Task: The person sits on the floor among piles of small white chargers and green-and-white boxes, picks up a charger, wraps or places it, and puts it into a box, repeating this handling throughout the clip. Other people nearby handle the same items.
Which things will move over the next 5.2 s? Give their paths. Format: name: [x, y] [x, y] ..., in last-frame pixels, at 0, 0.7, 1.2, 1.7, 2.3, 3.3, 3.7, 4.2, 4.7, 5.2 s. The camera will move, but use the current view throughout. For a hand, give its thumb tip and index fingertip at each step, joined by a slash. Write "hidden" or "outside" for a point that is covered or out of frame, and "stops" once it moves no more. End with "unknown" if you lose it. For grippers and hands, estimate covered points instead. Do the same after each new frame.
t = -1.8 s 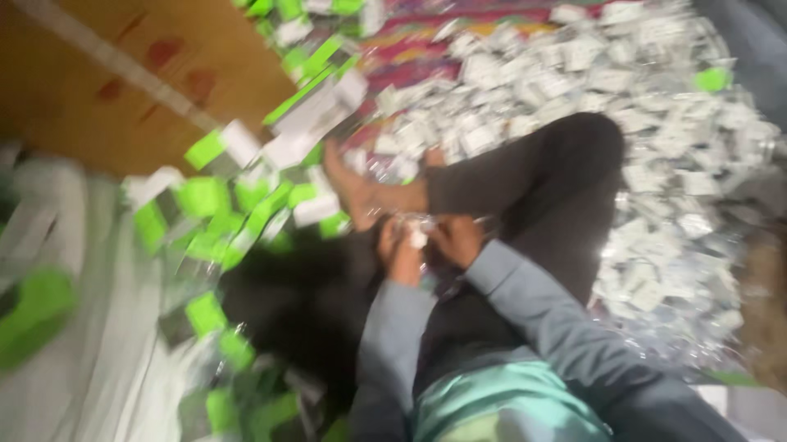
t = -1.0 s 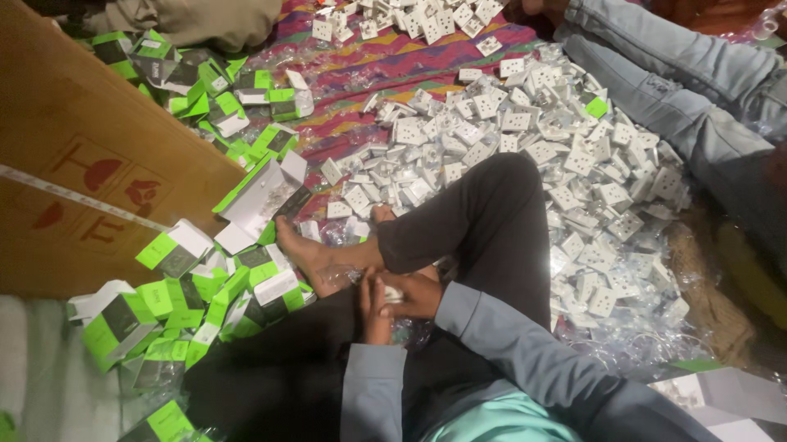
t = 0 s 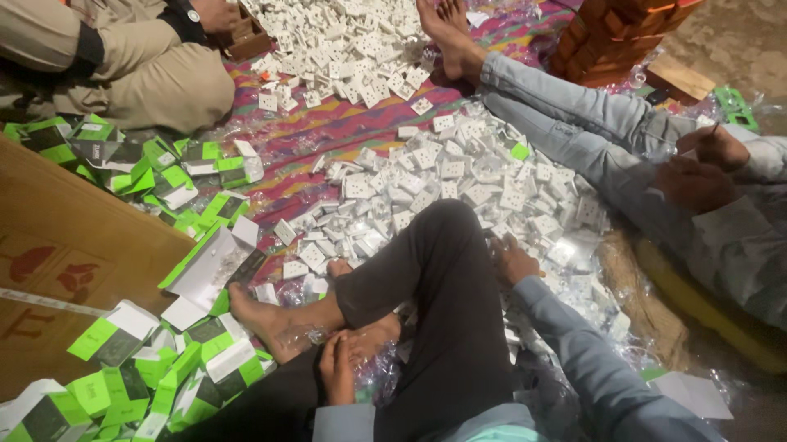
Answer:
white socket module: hidden hidden [530, 240] [352, 360] [346, 352] [339, 355] [357, 351] [351, 354] [349, 354] [354, 364]
small screwdriver: hidden hidden hidden [363, 356] [366, 339] hidden hidden [364, 348] [365, 348] [364, 335]
left hand: [342, 338]/[346, 331] [349, 335]/[350, 327] [354, 333]/[351, 326] [339, 336]/[343, 330] [332, 334]/[333, 328] [320, 348]/[330, 342] [342, 346]/[347, 335] [356, 347]/[354, 337] [356, 346]/[354, 340] [359, 348]/[350, 346]
right hand: [492, 264]/[490, 236] [494, 268]/[497, 258] [513, 239]/[517, 239] [359, 361]/[349, 347] [374, 346]/[366, 334] [390, 391]/[374, 387] [365, 362]/[370, 350] [361, 360]/[351, 345] [363, 361]/[353, 350] [361, 345]/[355, 338]

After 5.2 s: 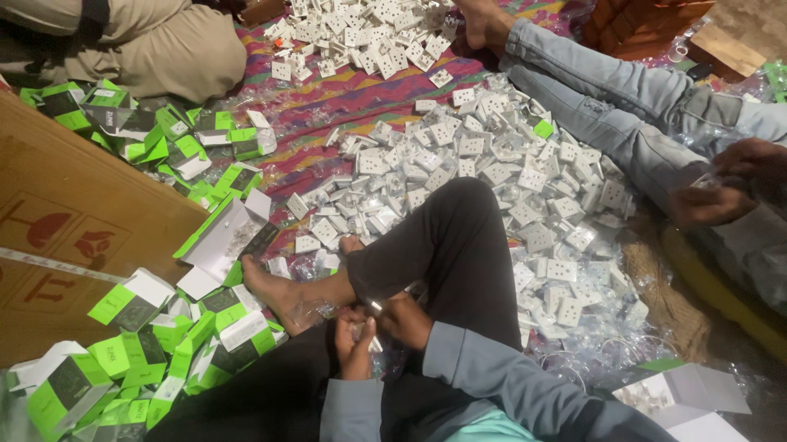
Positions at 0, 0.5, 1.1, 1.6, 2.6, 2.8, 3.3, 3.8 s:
white socket module: [368, 336] [363, 327] [364, 328] [372, 326] [362, 324] [361, 328] [358, 321] [355, 330]
left hand: [373, 321]/[364, 319] [353, 318]/[354, 309] [366, 317]/[367, 313] [374, 315]/[373, 316] [375, 314]/[365, 310] [379, 320]/[367, 317] [372, 318]/[365, 307] [344, 315]/[340, 304]
right hand: [375, 318]/[369, 312] [369, 334]/[373, 330] [374, 325]/[367, 316] [377, 315]/[381, 314] [376, 314]/[375, 321] [373, 314]/[375, 321] [368, 310]/[374, 308] [356, 327]/[359, 321]

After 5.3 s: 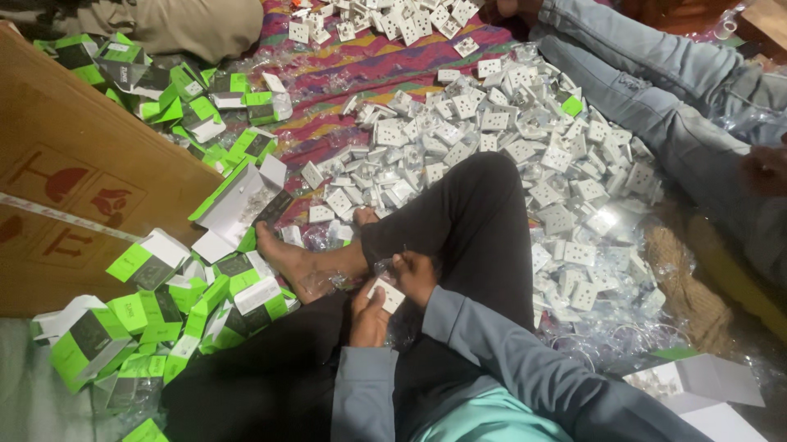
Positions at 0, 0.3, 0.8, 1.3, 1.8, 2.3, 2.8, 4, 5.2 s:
white socket module: [386, 296] [370, 307] [372, 310] [370, 311] [378, 302] [386, 295] [376, 290] hidden hidden
left hand: [379, 288]/[385, 275] [356, 287]/[362, 281] [362, 290]/[367, 278] [359, 291]/[378, 274] [363, 283]/[366, 274] [368, 278]/[384, 277] [353, 274]/[366, 263] [362, 290]/[348, 278] [365, 291]/[379, 273]
right hand: [393, 257]/[389, 265] [371, 297]/[380, 285] [388, 283]/[391, 260] [381, 302]/[379, 281] [385, 286]/[381, 276] [448, 324]/[471, 277] [379, 307]/[368, 276] [526, 217]/[526, 208] [404, 281]/[407, 269]

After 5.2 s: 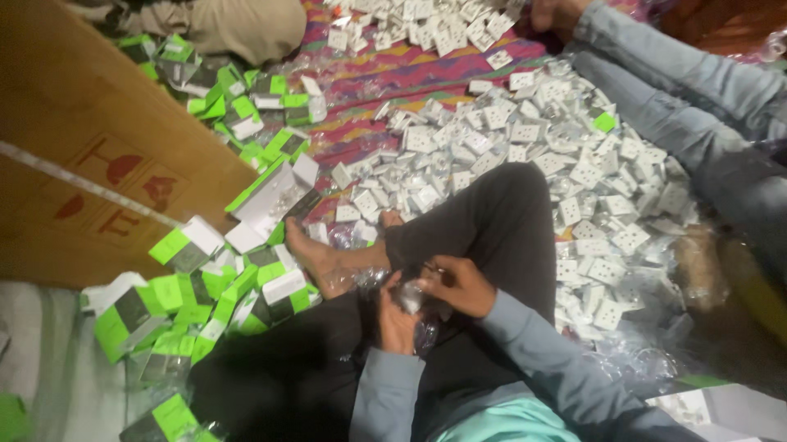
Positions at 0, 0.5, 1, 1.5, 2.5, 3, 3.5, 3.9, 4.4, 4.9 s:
white socket module: [408, 296] [406, 303] [413, 307] [402, 311] [395, 306] [423, 273] [392, 301] [403, 312] stops
left hand: [384, 293]/[399, 277] [398, 298]/[382, 271] [394, 289]/[402, 281] [383, 291]/[386, 283] [370, 297]/[382, 286] [393, 304]/[383, 306] [396, 300]/[386, 281] [398, 302]/[398, 292] [390, 302]/[397, 296] [399, 302]/[400, 289]
right hand: [425, 287]/[428, 275] [416, 312]/[412, 288] [419, 304]/[402, 284] [414, 310]/[412, 303] [409, 317]/[408, 298] [422, 289]/[427, 269] [410, 313]/[406, 297] [410, 309]/[410, 298] [408, 318]/[407, 302] [410, 316]/[411, 301]

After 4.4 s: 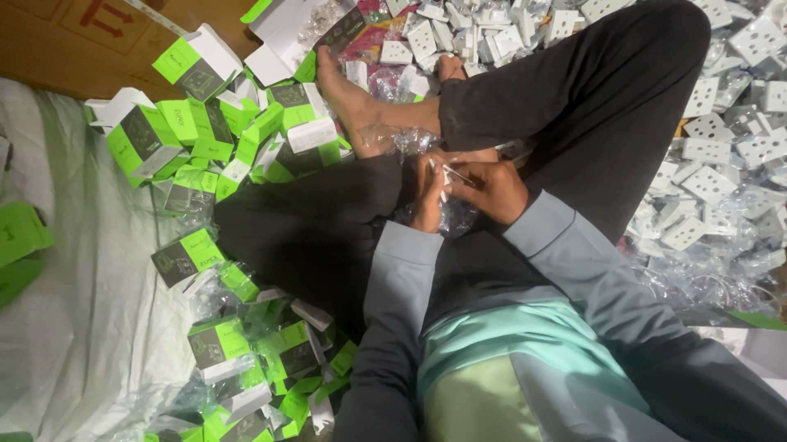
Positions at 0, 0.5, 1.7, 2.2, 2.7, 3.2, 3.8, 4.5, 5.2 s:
white socket module: [445, 184] [445, 181] [443, 181] [442, 176] [438, 174] [427, 174] [436, 157] [417, 149] [435, 153]
small screwdriver: [457, 174] [457, 175] hidden hidden hidden [446, 167] [448, 154] [450, 140] hidden
left hand: [433, 167]/[442, 162] [443, 169]/[445, 155] [431, 177]/[442, 163] [443, 185]/[447, 154] [426, 163]/[431, 146] [411, 156]/[422, 145] [446, 158]/[448, 156] [426, 155]/[426, 147] [441, 160]/[436, 147]
right hand: [451, 189]/[453, 171] [453, 187]/[457, 170] [468, 165]/[472, 158] [459, 182]/[465, 175] [468, 99]/[473, 76] [445, 181]/[436, 159] [456, 135]/[457, 136] [434, 146]/[435, 147] [457, 127]/[457, 128]

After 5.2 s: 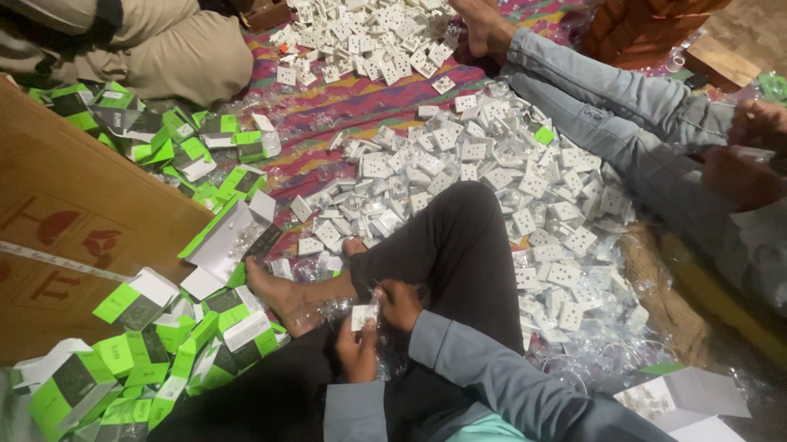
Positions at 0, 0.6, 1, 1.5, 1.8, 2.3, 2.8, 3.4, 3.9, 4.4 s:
white socket module: [364, 317] [360, 316] [359, 314] [364, 329] [406, 329] hidden hidden hidden hidden hidden
white socket module: hidden hidden hidden hidden hidden hidden hidden [380, 328] [379, 348] hidden
left hand: [371, 321]/[364, 311] [357, 322]/[341, 302] [342, 322]/[341, 308] [335, 321]/[338, 317] [328, 323]/[332, 317] [365, 325]/[363, 338] [363, 327]/[335, 324] [363, 317]/[370, 310] [346, 339]/[376, 336] [374, 340]/[376, 334]
right hand: [374, 290]/[376, 291] [367, 294]/[372, 295] [361, 327]/[367, 301] [372, 345]/[360, 314] [411, 343]/[394, 318] [501, 198]/[516, 188] [505, 255]/[503, 244] [383, 336]/[379, 323] [401, 354]/[383, 341] [409, 356]/[395, 350]

